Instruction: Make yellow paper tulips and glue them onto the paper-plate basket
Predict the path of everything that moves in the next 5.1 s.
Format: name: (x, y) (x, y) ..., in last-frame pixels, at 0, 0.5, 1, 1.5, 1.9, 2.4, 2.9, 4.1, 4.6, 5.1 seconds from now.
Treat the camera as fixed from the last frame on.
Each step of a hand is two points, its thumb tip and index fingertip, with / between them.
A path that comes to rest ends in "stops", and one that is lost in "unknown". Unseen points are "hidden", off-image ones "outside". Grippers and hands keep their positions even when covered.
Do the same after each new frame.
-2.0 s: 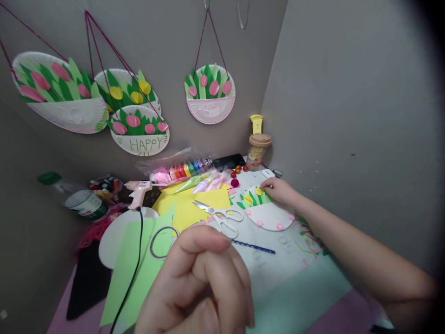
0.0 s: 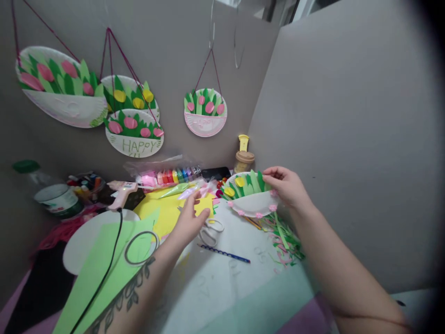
paper-plate basket with yellow tulips and pink flower trim: (250, 196) (221, 188) (216, 193) (215, 195) (214, 193) (214, 192) (213, 191) (217, 201) (216, 197) (215, 195)
left hand: (209, 208)/(202, 193) (195, 195)/(197, 193) (205, 204)/(201, 201) (208, 205)/(202, 204) (206, 204)/(199, 206) (207, 204)/(197, 209) (207, 205)/(197, 211) (207, 207)/(201, 207) (205, 205)/(199, 204) (203, 204)/(199, 203)
right hand: (262, 177)/(263, 175) (246, 173)/(250, 172) (243, 175)/(243, 174) (228, 186)/(221, 183) (225, 188)/(218, 184) (226, 189)/(216, 181) (225, 190)/(215, 181) (231, 185)/(234, 170) (239, 180)/(244, 167) (240, 180)/(240, 185)

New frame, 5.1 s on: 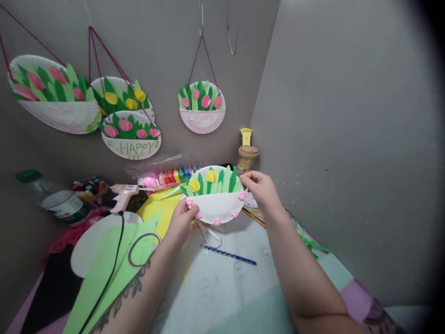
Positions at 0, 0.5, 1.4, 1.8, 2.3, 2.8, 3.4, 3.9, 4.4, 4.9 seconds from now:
paper-plate basket with yellow tulips and pink flower trim: (215, 195) (214, 196) (207, 191) (202, 185) (202, 178) (202, 175) (200, 171) (194, 173) (192, 176) (191, 179)
left hand: (202, 206)/(198, 204) (202, 206)/(198, 204) (198, 202)/(195, 201) (193, 200)/(190, 197) (195, 201)/(189, 188) (195, 198)/(187, 185) (193, 198)/(186, 186) (186, 194)/(178, 188) (190, 195)/(186, 188) (188, 195)/(182, 189)
right hand: (240, 178)/(241, 183) (238, 182)/(236, 184) (231, 187)/(231, 183) (228, 187)/(227, 181) (222, 191)/(223, 186) (222, 188)/(224, 183) (208, 196)/(215, 184) (206, 198)/(212, 184) (204, 201)/(210, 188) (223, 183)/(224, 178)

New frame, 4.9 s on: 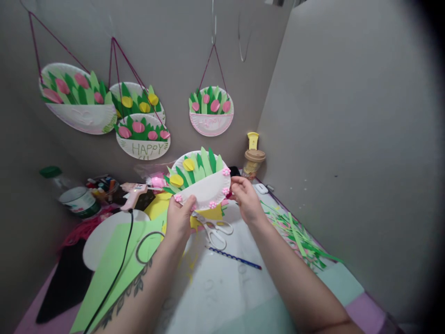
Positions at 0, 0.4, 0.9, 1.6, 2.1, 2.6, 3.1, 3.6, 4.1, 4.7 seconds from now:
paper-plate basket with yellow tulips and pink flower trim: (200, 180) (207, 186) (230, 179) (211, 202) (216, 202) stops
white scissors: (212, 229) (212, 229) (212, 229) (212, 229) (212, 229) (212, 229) (212, 229) (212, 229) (210, 230) (221, 234)
yellow paper sheet: (160, 207) (160, 207) (160, 207) (160, 207) (160, 207) (160, 207) (160, 207) (160, 207) (160, 207) (184, 221)
left hand: (196, 196)/(190, 190) (202, 198)/(196, 194) (145, 179)/(142, 175) (125, 213)/(121, 196) (155, 259)/(163, 248) (162, 258)/(172, 249) (156, 251)/(161, 252) (156, 255)/(154, 261) (129, 242)/(131, 246) (174, 225)/(170, 210)
right hand: (231, 185)/(232, 180) (234, 188)/(234, 187) (251, 189)/(256, 192) (230, 204)/(234, 204) (234, 206)/(237, 201) (237, 207)/(240, 200) (221, 247)/(218, 245) (223, 246)/(220, 241) (220, 239)/(222, 233) (229, 236)/(235, 230)

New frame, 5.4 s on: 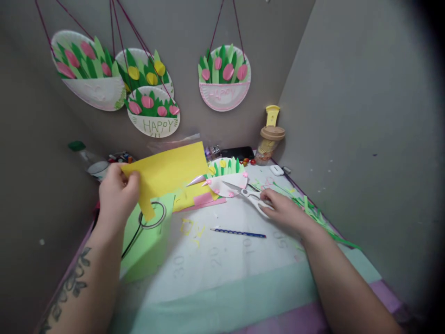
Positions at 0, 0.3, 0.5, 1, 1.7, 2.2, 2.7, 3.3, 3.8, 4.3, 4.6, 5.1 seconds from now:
white scissors: (250, 197) (250, 212) (253, 208) (232, 205) (232, 205) (232, 205) (232, 205) (232, 205) (255, 200) (261, 201) (261, 193) (202, 218)
yellow paper sheet: (167, 173) (177, 187) (181, 191) (168, 178) (187, 196) (193, 198) (194, 204) (161, 175) (163, 187) (181, 198) (162, 177) (143, 158)
blue pencil: (240, 233) (240, 233) (240, 233) (236, 230) (251, 197) (257, 209) (243, 213) (218, 232) (198, 247) stops
left hand: (139, 175)/(136, 170) (155, 194)/(152, 189) (157, 198)/(154, 193) (150, 197)/(146, 190) (170, 205)/(167, 198) (174, 207)/(173, 198) (170, 207)/(168, 200) (149, 197)/(143, 191) (176, 211)/(174, 202) (185, 216)/(187, 208) (178, 208)/(178, 196) (174, 191)/(171, 181)
right hand: (264, 207)/(263, 202) (272, 216)/(265, 212) (275, 211)/(267, 207) (245, 229)/(246, 234) (253, 201)/(253, 198) (250, 198)/(249, 199) (234, 218)/(238, 196) (229, 224)/(218, 214) (274, 199)/(267, 195) (280, 200)/(276, 196) (270, 200)/(271, 193) (223, 238)/(221, 225)

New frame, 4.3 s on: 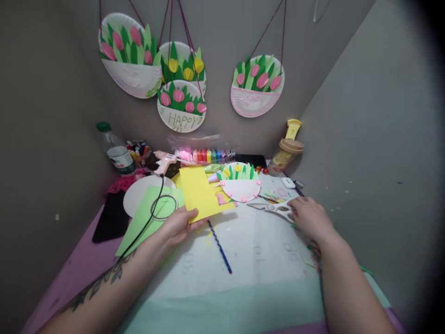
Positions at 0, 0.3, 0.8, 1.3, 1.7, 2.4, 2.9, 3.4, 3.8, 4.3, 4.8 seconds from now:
white scissors: (277, 209) (285, 201) (246, 215) (247, 217) (247, 216) (246, 214) (244, 213) (246, 211) (249, 211) (253, 210) (258, 208)
yellow paper sheet: (201, 194) (193, 170) (179, 147) (203, 158) (202, 158) (200, 158) (204, 160) (209, 164) (214, 169) (219, 174) (224, 180)
left hand: (201, 212)/(202, 205) (202, 202)/(201, 191) (201, 185)/(196, 174) (217, 196)/(211, 189) (216, 196)/(210, 188) (217, 197)/(211, 188) (218, 197)/(212, 189) (221, 201)/(217, 194) (225, 206)/(221, 200) (228, 211)/(225, 207) (230, 215)/(228, 213)
right hand: (292, 211)/(288, 207) (287, 210)/(286, 203) (243, 240)/(237, 226) (241, 242)/(236, 225) (242, 242)/(237, 226) (239, 242)/(237, 227) (237, 240)/(238, 227) (238, 237)/(239, 226) (238, 235)/(239, 227) (239, 232)/(239, 225) (244, 230)/(241, 225)

